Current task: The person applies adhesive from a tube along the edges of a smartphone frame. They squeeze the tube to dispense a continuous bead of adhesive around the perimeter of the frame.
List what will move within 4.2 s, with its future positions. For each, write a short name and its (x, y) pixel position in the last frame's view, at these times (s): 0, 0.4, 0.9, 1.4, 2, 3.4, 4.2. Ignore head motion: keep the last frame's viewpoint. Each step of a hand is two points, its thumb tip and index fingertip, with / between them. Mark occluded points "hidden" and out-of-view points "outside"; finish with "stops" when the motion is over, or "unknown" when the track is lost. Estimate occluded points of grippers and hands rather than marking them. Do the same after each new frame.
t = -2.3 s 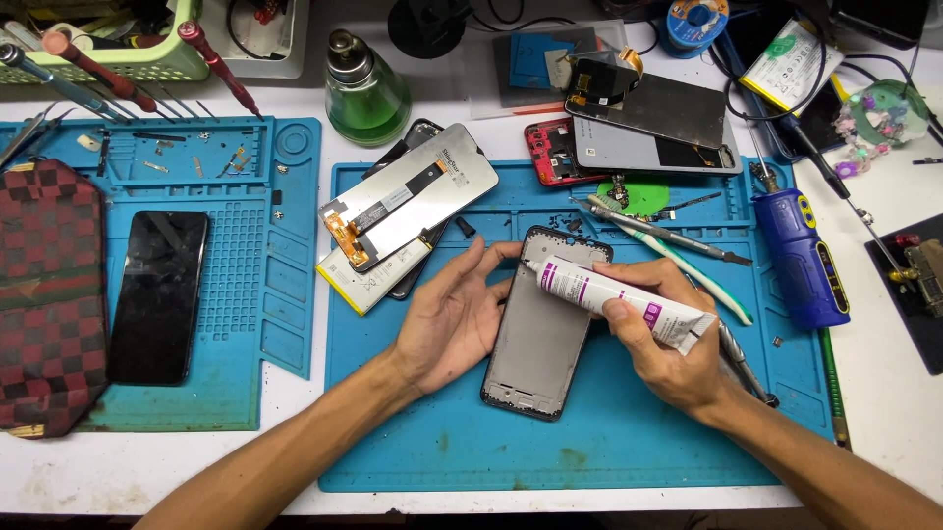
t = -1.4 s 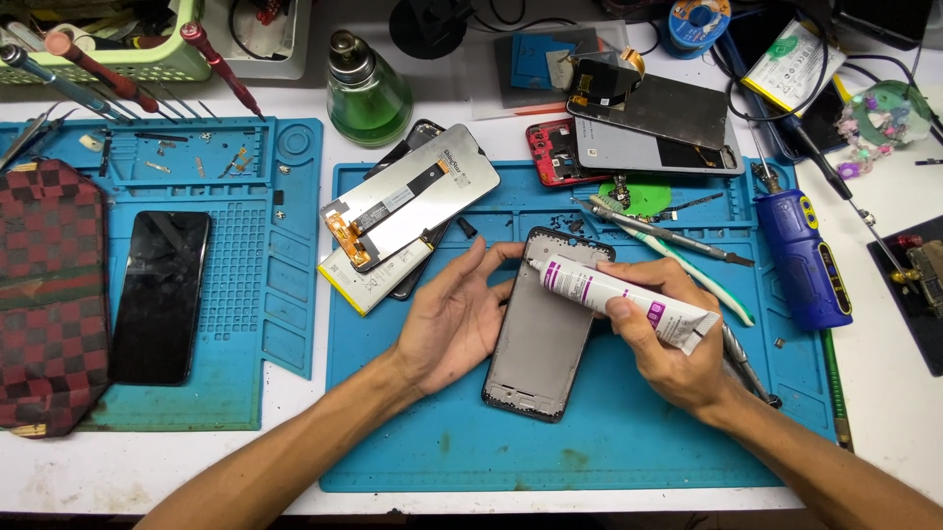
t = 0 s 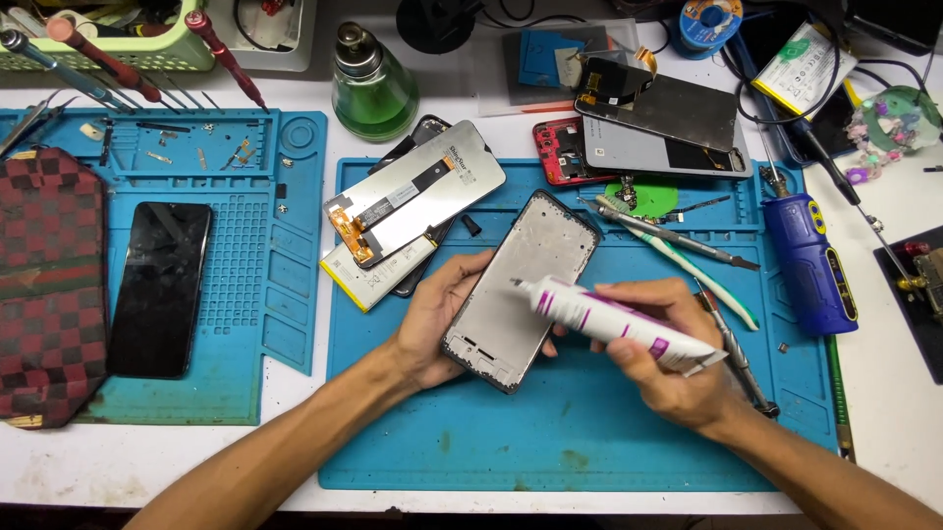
gray smartphone frame: (522, 290) (538, 303) stops
white and purple adhesive tube: (622, 325) (582, 365) (570, 368) (569, 368) (651, 265) (637, 280) (636, 280)
left hand: (491, 255)/(561, 277) (513, 260)/(565, 303) (510, 257)/(561, 298) (509, 257)/(562, 289) (508, 250)/(583, 279) stops
right hand: (613, 348)/(611, 298) (577, 392)/(565, 339) (565, 393)/(555, 340) (566, 393)/(553, 338) (651, 260)/(647, 240) (635, 275)/(634, 255) (635, 279)/(635, 256)

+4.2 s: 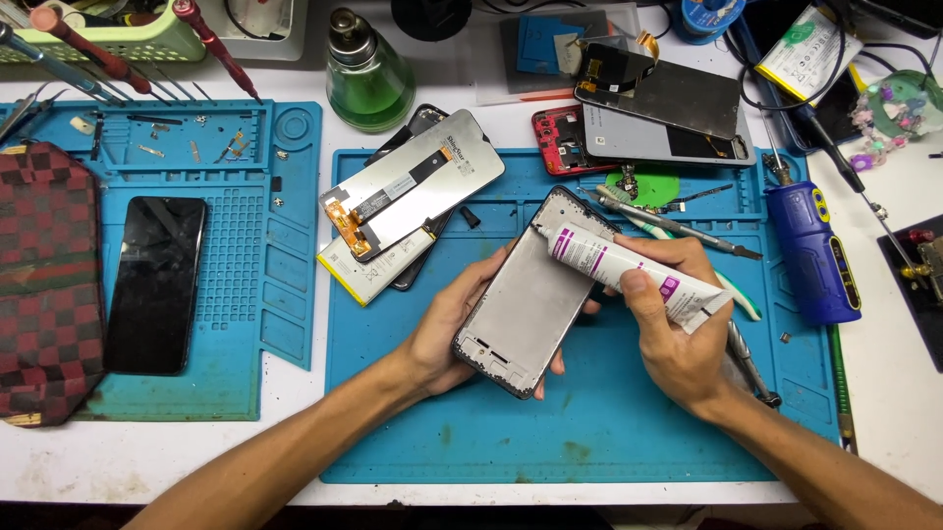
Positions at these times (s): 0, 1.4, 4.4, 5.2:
white and purple adhesive tube: (637, 272) (632, 282) (612, 310) (604, 321)
left hand: (503, 243)/(581, 274) (519, 247)/(573, 258) (509, 248)/(563, 262) (510, 247)/(563, 261)
right hand: (636, 271)/(635, 248) (630, 278)/(629, 257) (605, 311)/(607, 283) (594, 324)/(597, 294)

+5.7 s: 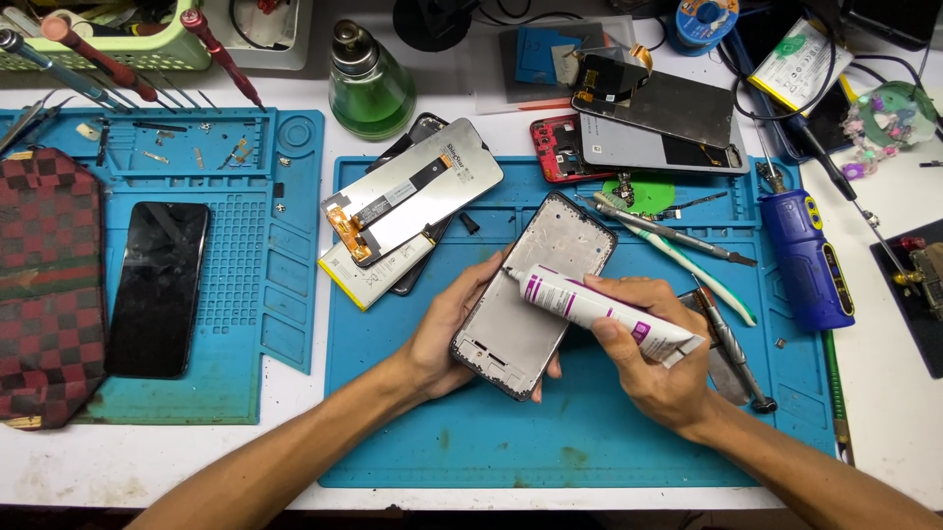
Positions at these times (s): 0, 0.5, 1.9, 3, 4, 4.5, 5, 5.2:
white and purple adhesive tube: (610, 314) (606, 313) (592, 334) (587, 345) (584, 346) (586, 345) (578, 357) (576, 359)
left hand: (510, 253)/(564, 271) (509, 251)/(564, 275) (502, 253)/(571, 289) (509, 253)/(563, 268) (500, 255)/(550, 268) (502, 253)/(562, 283) (501, 255)/(546, 262) (500, 255)/(544, 258)
right hand: (598, 319)/(599, 291) (597, 322)/(597, 294) (586, 347)/(583, 309) (571, 351)/(569, 315) (575, 370)/(571, 325) (575, 368)/(571, 323) (570, 382)/(566, 332) (570, 383)/(566, 335)

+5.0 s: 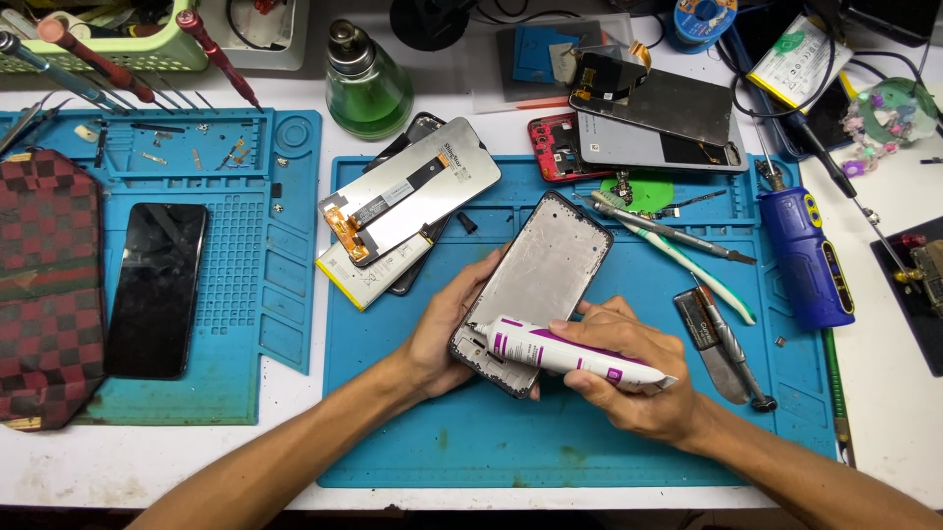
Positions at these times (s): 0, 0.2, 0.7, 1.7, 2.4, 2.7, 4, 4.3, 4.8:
white and purple adhesive tube: (578, 356) (576, 359) (578, 354) (608, 328) (590, 346) (583, 350) (574, 359) (577, 355) (581, 347)
left hand: (499, 255)/(545, 261) (499, 255)/(544, 258) (499, 255)/(542, 266) (502, 251)/(569, 290) (498, 251)/(562, 281) (498, 253)/(547, 268) (501, 253)/(544, 262) (501, 252)/(550, 260) (502, 251)/(548, 255)
right hand: (570, 381)/(565, 331) (569, 383)/(565, 334) (570, 380)/(565, 331) (598, 342)/(599, 306) (580, 363)/(577, 319) (572, 377)/(571, 327) (564, 388)/(557, 334) (566, 382)/(561, 331) (570, 371)/(568, 324)

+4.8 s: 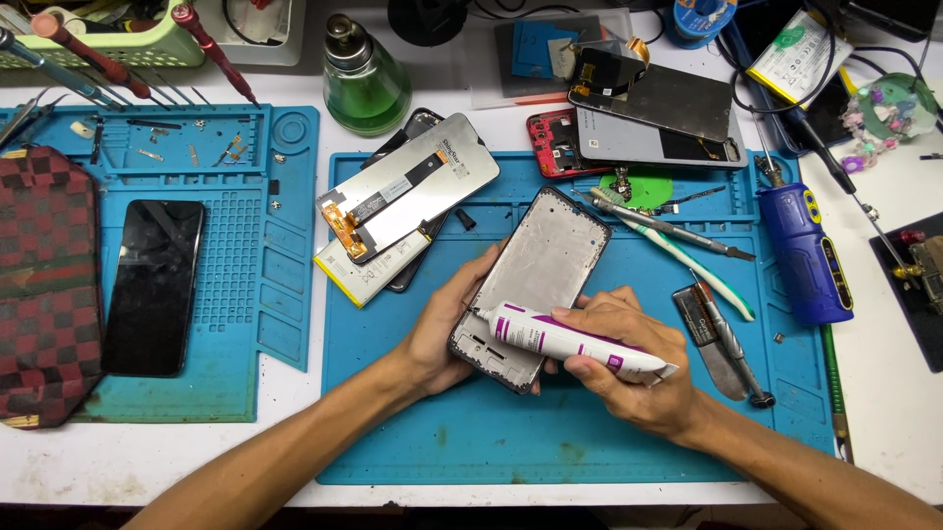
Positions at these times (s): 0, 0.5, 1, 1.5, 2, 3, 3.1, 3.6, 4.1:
gray smartphone frame: (529, 289) (528, 288) (528, 289) (528, 293) (523, 303) (465, 286) (483, 307) (564, 293) (422, 201)
white and purple adhesive tube: (579, 344) (584, 336) (586, 335) (585, 330) (617, 307) (563, 334) stops
left hand: (500, 248)/(546, 252) (498, 247)/(569, 283) (497, 246)/(568, 285) (499, 248)/(569, 288) (496, 249)/(572, 275) (414, 239)/(500, 271) (432, 268)/(512, 301) (489, 343)/(541, 296) (445, 281)/(443, 169)
right hand: (568, 368)/(566, 321) (574, 355)/(568, 308) (575, 351)/(572, 306) (578, 346)/(575, 301) (606, 322)/(608, 274) (552, 347)/(564, 273) (594, 324)/(619, 239) (614, 286)/(634, 191) (643, 225)/(643, 171)

